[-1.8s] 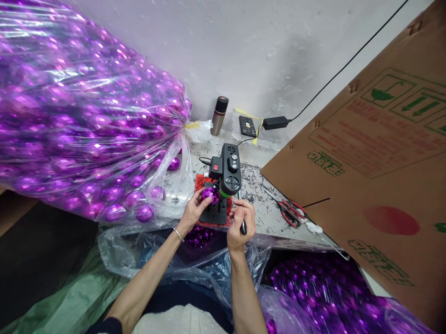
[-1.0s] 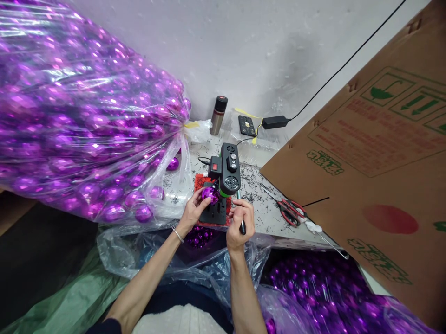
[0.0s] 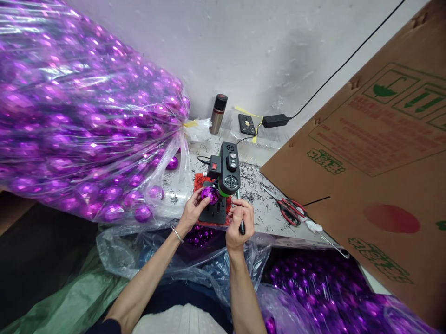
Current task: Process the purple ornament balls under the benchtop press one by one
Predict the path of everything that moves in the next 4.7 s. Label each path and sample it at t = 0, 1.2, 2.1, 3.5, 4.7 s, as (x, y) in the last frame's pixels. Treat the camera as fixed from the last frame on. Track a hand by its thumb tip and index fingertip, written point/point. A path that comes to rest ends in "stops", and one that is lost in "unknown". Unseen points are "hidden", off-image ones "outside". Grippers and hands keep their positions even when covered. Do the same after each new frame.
purple ornament ball: (209, 195) (192, 204) (208, 199) (211, 199) (210, 196)
left hand: (210, 197)/(208, 187) (189, 205)/(192, 203) (206, 203)/(203, 193) (212, 203)/(209, 191) (211, 200)/(208, 188)

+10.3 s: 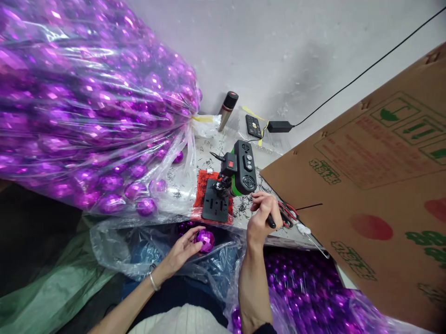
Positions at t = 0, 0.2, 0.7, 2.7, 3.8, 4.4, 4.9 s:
purple ornament ball: (205, 240) (201, 239) (192, 232) hidden hidden hidden hidden
purple ornament ball: hidden hidden hidden hidden (174, 163) (210, 199) (217, 202)
black press lever handle: (270, 219) (269, 220) (269, 221) hidden (258, 217) stops
large clear bag of purple balls: (91, 107) (91, 107) (91, 107) (156, 135) (110, 103) stops
left hand: (201, 242)/(206, 228) (196, 241)/(202, 227) (190, 237)/(196, 222) (167, 183)/(165, 174) (173, 157)/(177, 158) (216, 204)/(208, 191) (220, 207)/(216, 192)
right hand: (269, 198)/(252, 204) (269, 198)/(252, 204) (270, 197)/(254, 204) (262, 305)/(263, 319) (203, 253)/(196, 251) (205, 257)/(198, 258) (230, 244)/(224, 239)

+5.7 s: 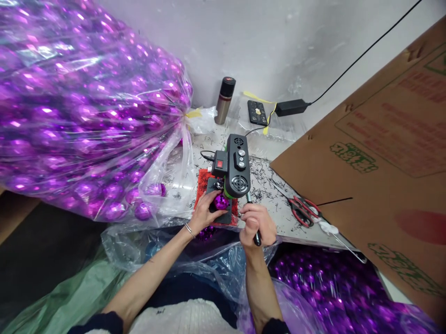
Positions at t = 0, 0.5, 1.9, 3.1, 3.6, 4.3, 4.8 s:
purple ornament ball: hidden hidden hidden (193, 193) (198, 201) (209, 198) (214, 199)
black press lever handle: (256, 232) (245, 232) (253, 233) (252, 233) (253, 233) stops
left hand: (227, 211)/(221, 192) (227, 212)/(222, 193) (211, 257)/(212, 238) (188, 192)/(192, 181) (196, 191)/(201, 195) (214, 201)/(207, 191) (220, 206)/(214, 191)

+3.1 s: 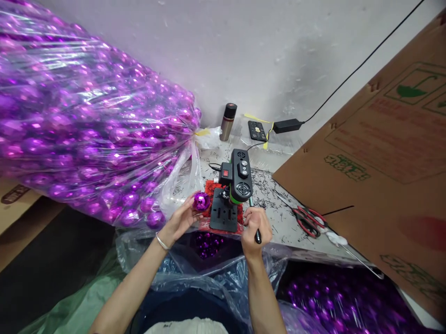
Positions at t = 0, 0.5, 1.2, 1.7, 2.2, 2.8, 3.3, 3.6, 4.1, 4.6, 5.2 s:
purple ornament ball: (201, 201) (206, 209) (216, 207) (221, 209) (217, 204) (225, 210) (227, 209) stops
black press lever handle: (257, 234) (258, 234) (257, 236) (259, 237) (265, 232) (262, 233) (264, 236) (258, 239) (252, 240) (252, 238) (268, 232)
left hand: (198, 200)/(200, 190) (204, 199)/(209, 204) (221, 209)/(214, 200) (226, 215)/(220, 201) (221, 209)/(216, 199) (227, 215)/(224, 200) (229, 218)/(225, 201) (230, 220)/(227, 202) stops
right hand: (255, 215)/(244, 227) (254, 214)/(244, 224) (253, 216)/(243, 227) (255, 215)/(244, 225) (258, 208)/(247, 218) (256, 210)/(246, 219) (256, 212)/(246, 223) (254, 219)/(242, 225) (252, 225)/(239, 229) (250, 225)/(240, 229) (261, 210)/(247, 223)

